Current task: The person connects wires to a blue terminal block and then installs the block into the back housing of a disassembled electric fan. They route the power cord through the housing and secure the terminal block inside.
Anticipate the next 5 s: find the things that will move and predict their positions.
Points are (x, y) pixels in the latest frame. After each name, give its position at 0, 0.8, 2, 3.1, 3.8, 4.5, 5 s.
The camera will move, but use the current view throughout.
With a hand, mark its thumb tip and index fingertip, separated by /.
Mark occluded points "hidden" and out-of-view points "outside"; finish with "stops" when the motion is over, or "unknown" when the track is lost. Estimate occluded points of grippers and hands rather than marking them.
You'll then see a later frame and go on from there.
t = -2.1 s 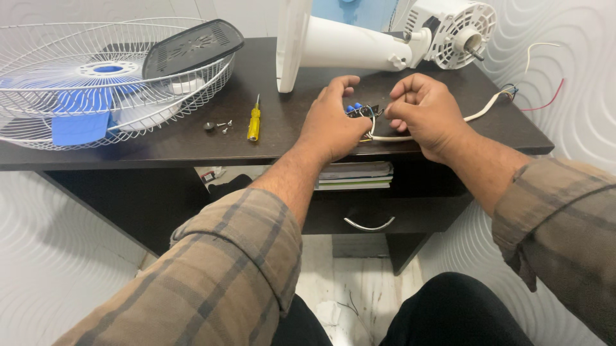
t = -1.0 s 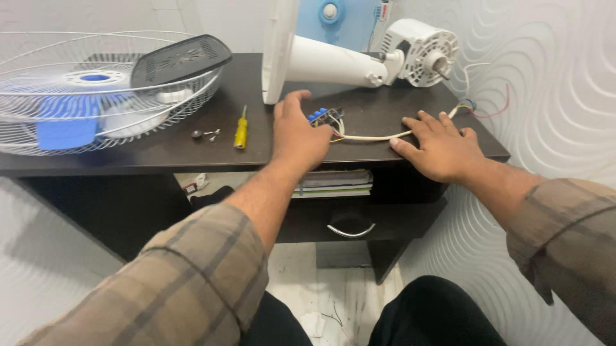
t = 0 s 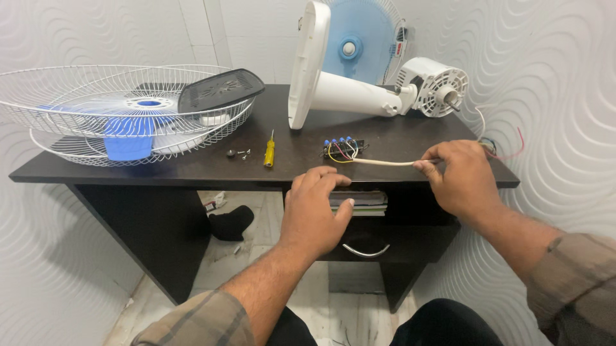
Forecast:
white fan base housing with motor: (332, 88) (332, 88) (332, 88) (332, 88) (328, 84) (339, 86) (362, 88)
white cord with colored wires: (420, 163) (415, 160) (394, 155) (332, 186) (301, 178) (265, 188) (268, 196)
left hand: (349, 206)/(346, 182) (326, 164)/(326, 164) (355, 118)/(352, 132) (334, 108)/(329, 99) (316, 111)/(290, 87) (352, 145)/(330, 117) (366, 160)/(367, 135)
right hand: (418, 165)/(429, 162) (443, 151)/(436, 149) (420, 121)/(402, 95) (388, 131)/(389, 104) (410, 170)/(414, 153) (396, 114)/(408, 109) (384, 106)/(381, 88)

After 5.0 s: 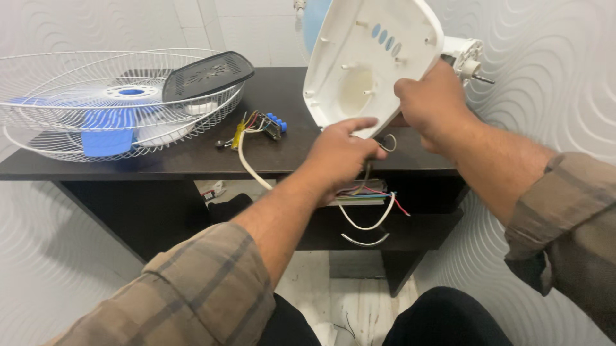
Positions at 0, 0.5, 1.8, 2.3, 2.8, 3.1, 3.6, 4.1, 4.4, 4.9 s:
white fan base housing with motor: (373, 65) (408, 72) (443, 78) (441, 74) (437, 72) (445, 77) stops
white cord with colored wires: (269, 187) (254, 174) (293, 170) (302, 168) (293, 167) (281, 164) (278, 165) stops
left hand: (377, 147)/(379, 118) (362, 132)/(362, 113) (393, 113)/(384, 94) (399, 177)/(396, 151) (377, 142)/(373, 140) (375, 139)/(377, 137) (375, 153)/(371, 140) (364, 136)/(365, 123) (363, 132)/(368, 126) (366, 133)/(372, 134)
right hand: (399, 85)/(396, 65) (427, 123)/(430, 92) (449, 142)/(449, 136) (444, 135)/(447, 132) (441, 135)/(435, 167) (408, 127)/(400, 133) (382, 126)/(393, 138) (375, 144)/(376, 146) (376, 136)/(387, 115) (378, 125)/(386, 92)

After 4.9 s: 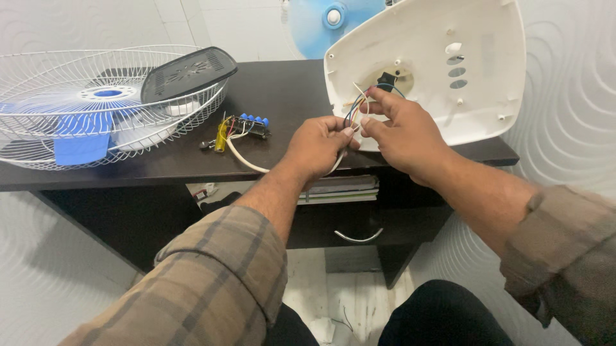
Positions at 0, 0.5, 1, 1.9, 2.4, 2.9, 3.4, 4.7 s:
white cord with colored wires: (266, 171) (270, 170) (271, 170) (269, 170) (253, 164) (252, 158) (250, 140) (337, 155)
left hand: (353, 131)/(359, 132) (357, 128)/(362, 136) (360, 129)/(366, 130) (359, 130)/(362, 137) (355, 117)/(361, 122) (365, 111)/(364, 122) (370, 101)/(375, 110) (331, 162)/(334, 155)
right hand: (365, 122)/(372, 89) (375, 117)/(391, 109) (378, 119)/(383, 93) (359, 129)/(382, 95) (369, 148)/(369, 108) (375, 143)/(380, 98) (377, 142)/(391, 99) (352, 138)/(350, 148)

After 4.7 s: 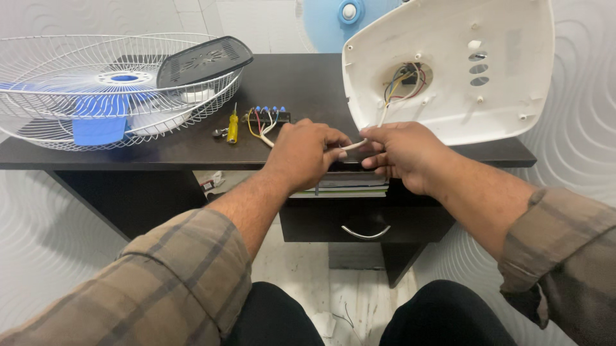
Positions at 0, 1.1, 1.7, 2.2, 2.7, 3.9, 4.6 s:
terminal block with blue buttons: (269, 115) (269, 115) (269, 115) (269, 115) (269, 115) (269, 115) (319, 122)
white cord with colored wires: (351, 147) (354, 144) (348, 126) (364, 120) (367, 118) (369, 122) (374, 115)
left hand: (345, 154)/(348, 147) (334, 153)/(329, 147) (329, 135)/(321, 147) (355, 123)/(347, 131) (341, 132)/(337, 133) (336, 146)/(339, 139) (323, 132)/(310, 112)
right hand: (366, 131)/(364, 142) (394, 101)/(382, 112) (365, 118)/(388, 79) (374, 122)/(377, 102) (400, 111)/(402, 106) (412, 103)/(399, 100) (399, 102)/(398, 100)

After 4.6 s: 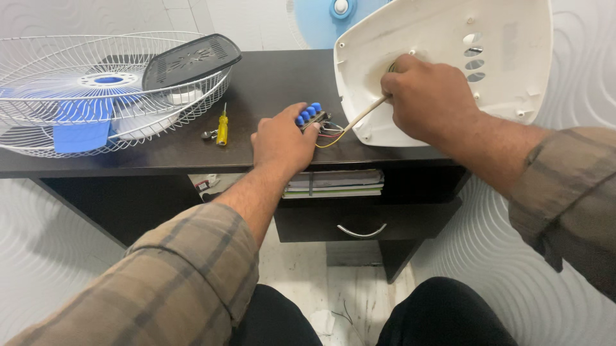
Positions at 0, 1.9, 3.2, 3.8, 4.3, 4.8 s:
white fan base housing with motor: (445, 65) hidden (417, 67) (424, 70) stops
terminal block with blue buttons: (311, 117) (310, 103) hidden (289, 127) (289, 127) hidden
white cord with colored wires: (369, 110) (388, 103) (368, 92) (382, 81) (380, 84) (372, 94)
left hand: (317, 127)/(304, 107) (318, 113)/(300, 106) (326, 108)/(310, 89) (371, 87)/(362, 101) (374, 100)/(355, 99) (344, 116)/(336, 120)

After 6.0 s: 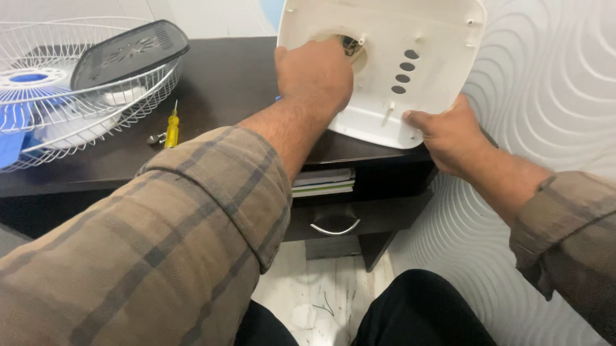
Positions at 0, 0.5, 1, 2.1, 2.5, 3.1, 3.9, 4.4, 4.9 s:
white fan base housing with motor: (379, 62) (384, 60) (386, 62) (383, 62) (383, 64) (351, 64) (347, 62) stops
terminal block with blue buttons: hidden hidden (314, 120) (300, 101) (291, 70) (259, 46) (291, 58) (288, 50) (286, 40)
left hand: (338, 65)/(339, 65) (361, 72)/(346, 74) (339, 107)/(309, 73) (306, 105)/(282, 96) (301, 78)/(286, 55) (272, 44)/(245, 33) (329, 103)/(283, 59) (316, 83)/(280, 49) (320, 65)/(281, 47)
right hand: (406, 114)/(407, 89) (407, 114)/(410, 88) (407, 114)/(411, 88) (406, 113)/(410, 90) (404, 115)/(407, 91) (380, 116)/(380, 97) stops

